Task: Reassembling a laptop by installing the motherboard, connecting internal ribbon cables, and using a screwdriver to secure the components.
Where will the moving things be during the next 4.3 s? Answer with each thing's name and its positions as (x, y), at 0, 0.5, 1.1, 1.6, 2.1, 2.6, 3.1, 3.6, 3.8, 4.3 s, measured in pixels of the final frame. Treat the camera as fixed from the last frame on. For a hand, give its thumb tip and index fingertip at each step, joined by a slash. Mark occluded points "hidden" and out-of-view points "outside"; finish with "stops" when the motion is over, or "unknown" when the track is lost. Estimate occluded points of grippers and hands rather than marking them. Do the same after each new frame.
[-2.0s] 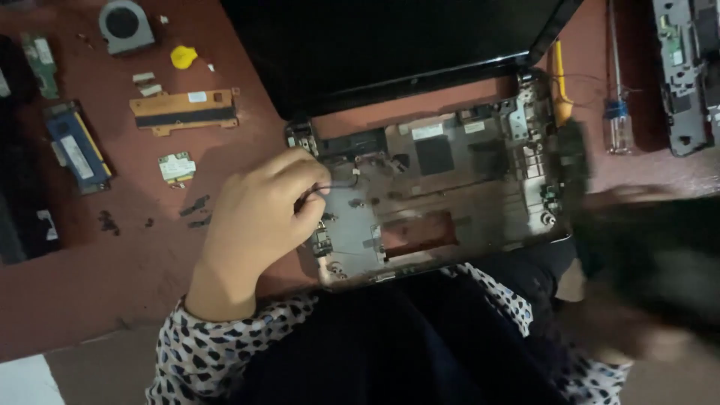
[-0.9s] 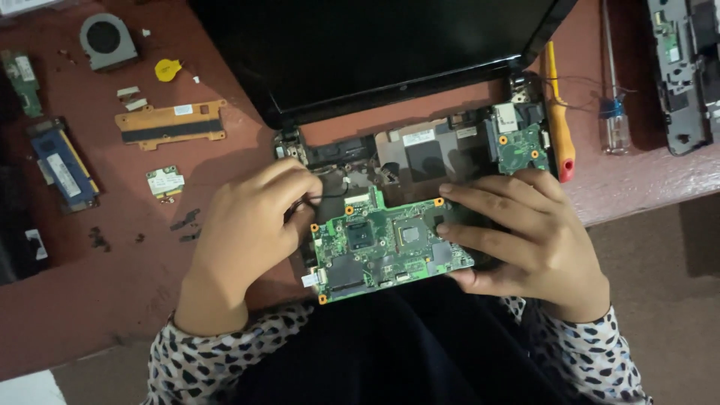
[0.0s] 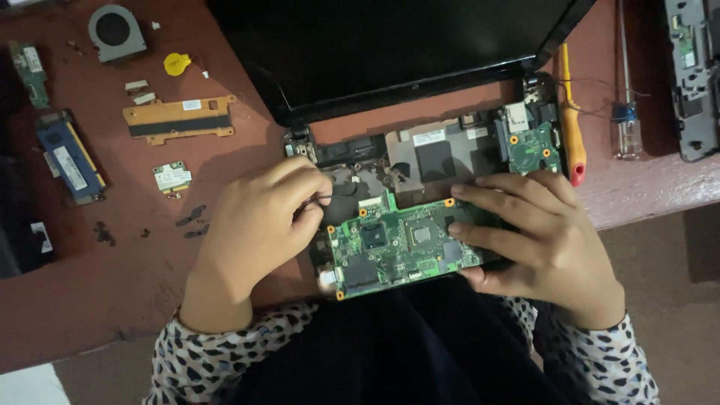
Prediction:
left hand: (303, 197)/(318, 201) (302, 199)/(316, 202) (313, 206)/(321, 210) (341, 225)/(323, 219) (340, 224)/(330, 222) (338, 249)/(329, 229) stops
right hand: (452, 267)/(455, 233) (457, 284)/(459, 233) (531, 257)/(556, 199) (568, 240)/(580, 201) (558, 229)/(572, 200) (557, 225)/(575, 197) (561, 211)/(568, 214) (556, 202)/(576, 205) (537, 181)/(582, 160) (503, 147)/(565, 112)

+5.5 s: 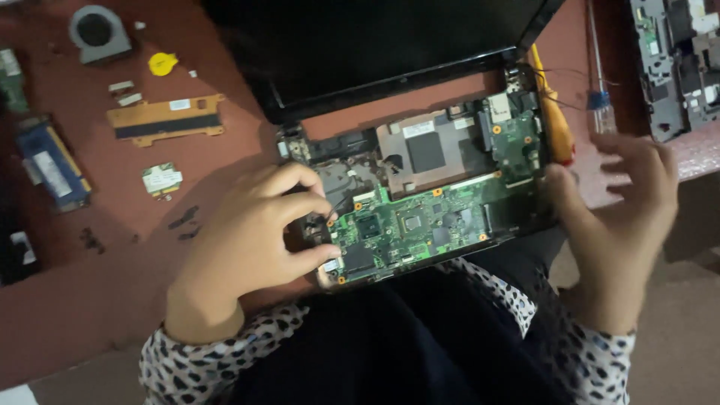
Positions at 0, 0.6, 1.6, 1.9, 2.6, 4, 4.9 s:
left hand: (338, 251)/(327, 222) (334, 244)/(325, 220) (334, 245)/(329, 217) (338, 240)/(322, 217) (344, 228)/(324, 208) (364, 241)/(341, 194) (366, 251)/(362, 206)
right hand: (547, 166)/(592, 143) (533, 208)/(551, 189) (551, 197)/(554, 190) (547, 205)/(551, 200) (544, 207)/(551, 196) (547, 210)/(578, 185) (537, 214)/(581, 185)

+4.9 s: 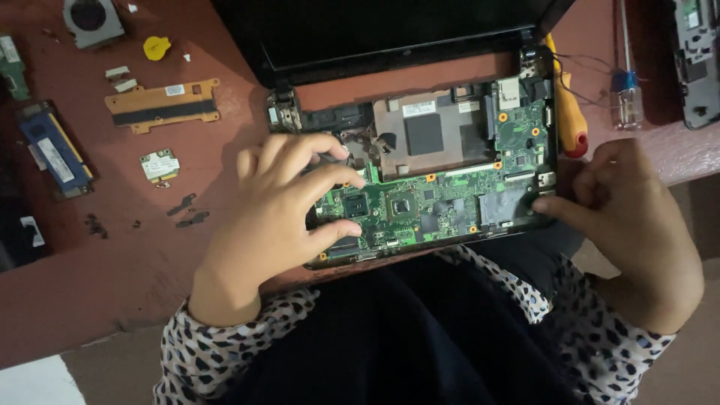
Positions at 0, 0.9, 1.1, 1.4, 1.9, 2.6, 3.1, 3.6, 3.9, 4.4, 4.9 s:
green motherboard: (434, 200) (446, 197) (448, 194) (447, 197) (455, 197) (432, 189) (456, 188) (531, 174) (537, 180) (561, 198) (512, 234)
open black laptop: (412, 104) (412, 104) (412, 104) (412, 104) (412, 104) (411, 100) (419, 103) (418, 99) (422, 100) (440, 103) (439, 91)
left hand: (358, 233)/(355, 186) (395, 269)/(407, 206) (399, 268)/(408, 204) (401, 263)/(405, 208) (415, 264)/(420, 205) (540, 217)/(544, 99) (533, 257)/(534, 110) (491, 251)/(537, 137) (498, 250)/(547, 138) (524, 278)/(557, 158) (506, 210)/(433, 108)
right hand: (547, 206)/(598, 176) (492, 161)/(521, 96) (485, 164)/(516, 99) (494, 166)/(511, 113) (552, 133)/(565, 94) (589, 144)/(590, 109) (557, 234)/(552, 174) (538, 230)/(540, 182) (530, 242)/(538, 195) (539, 269)/(552, 228) (560, 313)/(570, 278)

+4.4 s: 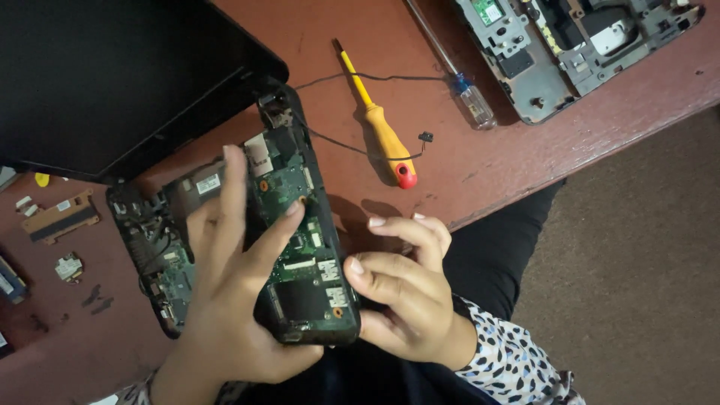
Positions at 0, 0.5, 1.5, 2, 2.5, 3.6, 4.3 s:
green motherboard: (287, 256) (269, 295) (302, 289) (295, 262) (295, 262) (329, 278) (328, 286)
open black laptop: (200, 178) (200, 166) (217, 179) (260, 173) (263, 177) (261, 180) (263, 185)
left hand: (335, 326)/(302, 210) (248, 275)/(201, 182) (356, 360)/(318, 239) (343, 244)/(315, 161) (334, 204)/(332, 204) (366, 182)/(375, 155) (363, 180)/(373, 143)
right hand: (343, 315)/(347, 271) (335, 368)/(335, 330) (399, 332)/(358, 151) (398, 193)/(402, 121) (399, 199)/(408, 128) (399, 201)/(405, 143) (406, 190)/(407, 140)

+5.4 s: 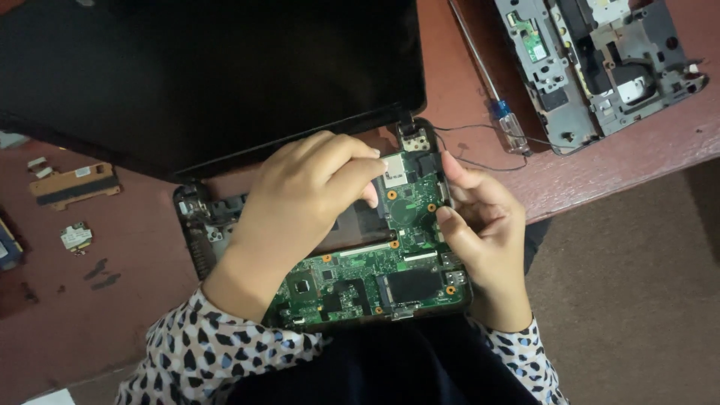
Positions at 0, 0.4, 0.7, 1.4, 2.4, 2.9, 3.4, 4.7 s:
green motherboard: (338, 277) (336, 288) (338, 283) (309, 247) stops
open black laptop: (295, 169) (298, 172) (298, 172) (281, 185) (287, 178) (268, 164) (246, 158) (268, 147)
yellow screwdriver with red end: (403, 125) (403, 125) (403, 125) (403, 125) (501, 136) (602, 167) hidden (408, 285)
left hand: (361, 174)/(375, 175) (386, 229)/(413, 151) (400, 217)/(421, 152) (332, 310)/(316, 245) (325, 325)/(295, 247) (318, 299)/(280, 231) (248, 301)/(228, 258) (257, 293)/(199, 227)
right hand: (440, 207)/(445, 161) (442, 204)/(451, 156) (443, 202)/(449, 156) (417, 203)/(427, 174) (483, 158)/(498, 147) (609, 179)/(617, 176) (509, 299)/(539, 242) (333, 304)/(340, 245)

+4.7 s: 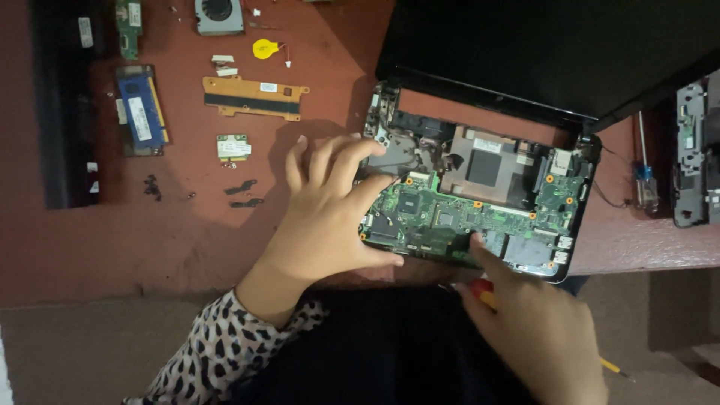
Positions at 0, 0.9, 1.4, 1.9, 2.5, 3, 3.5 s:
yellow screwdriver with red end: (493, 297) (493, 256) (499, 261) (549, 276) (597, 279) (571, 317) (539, 364)
tiny black screw: (190, 195) (190, 195) (190, 195) (190, 195) hidden hidden (450, 230)
left hand: (398, 264)/(384, 185) (408, 270)/(396, 196) (392, 284)/(383, 203) (160, 195)/(177, 180) (168, 201)/(184, 199) (288, 213)/(306, 207) (439, 254)/(447, 254)
right hand: (465, 294)/(476, 243) (448, 283)/(478, 200) (456, 287)/(484, 199) (504, 292)/(520, 216) (550, 269)/(568, 221) unknown

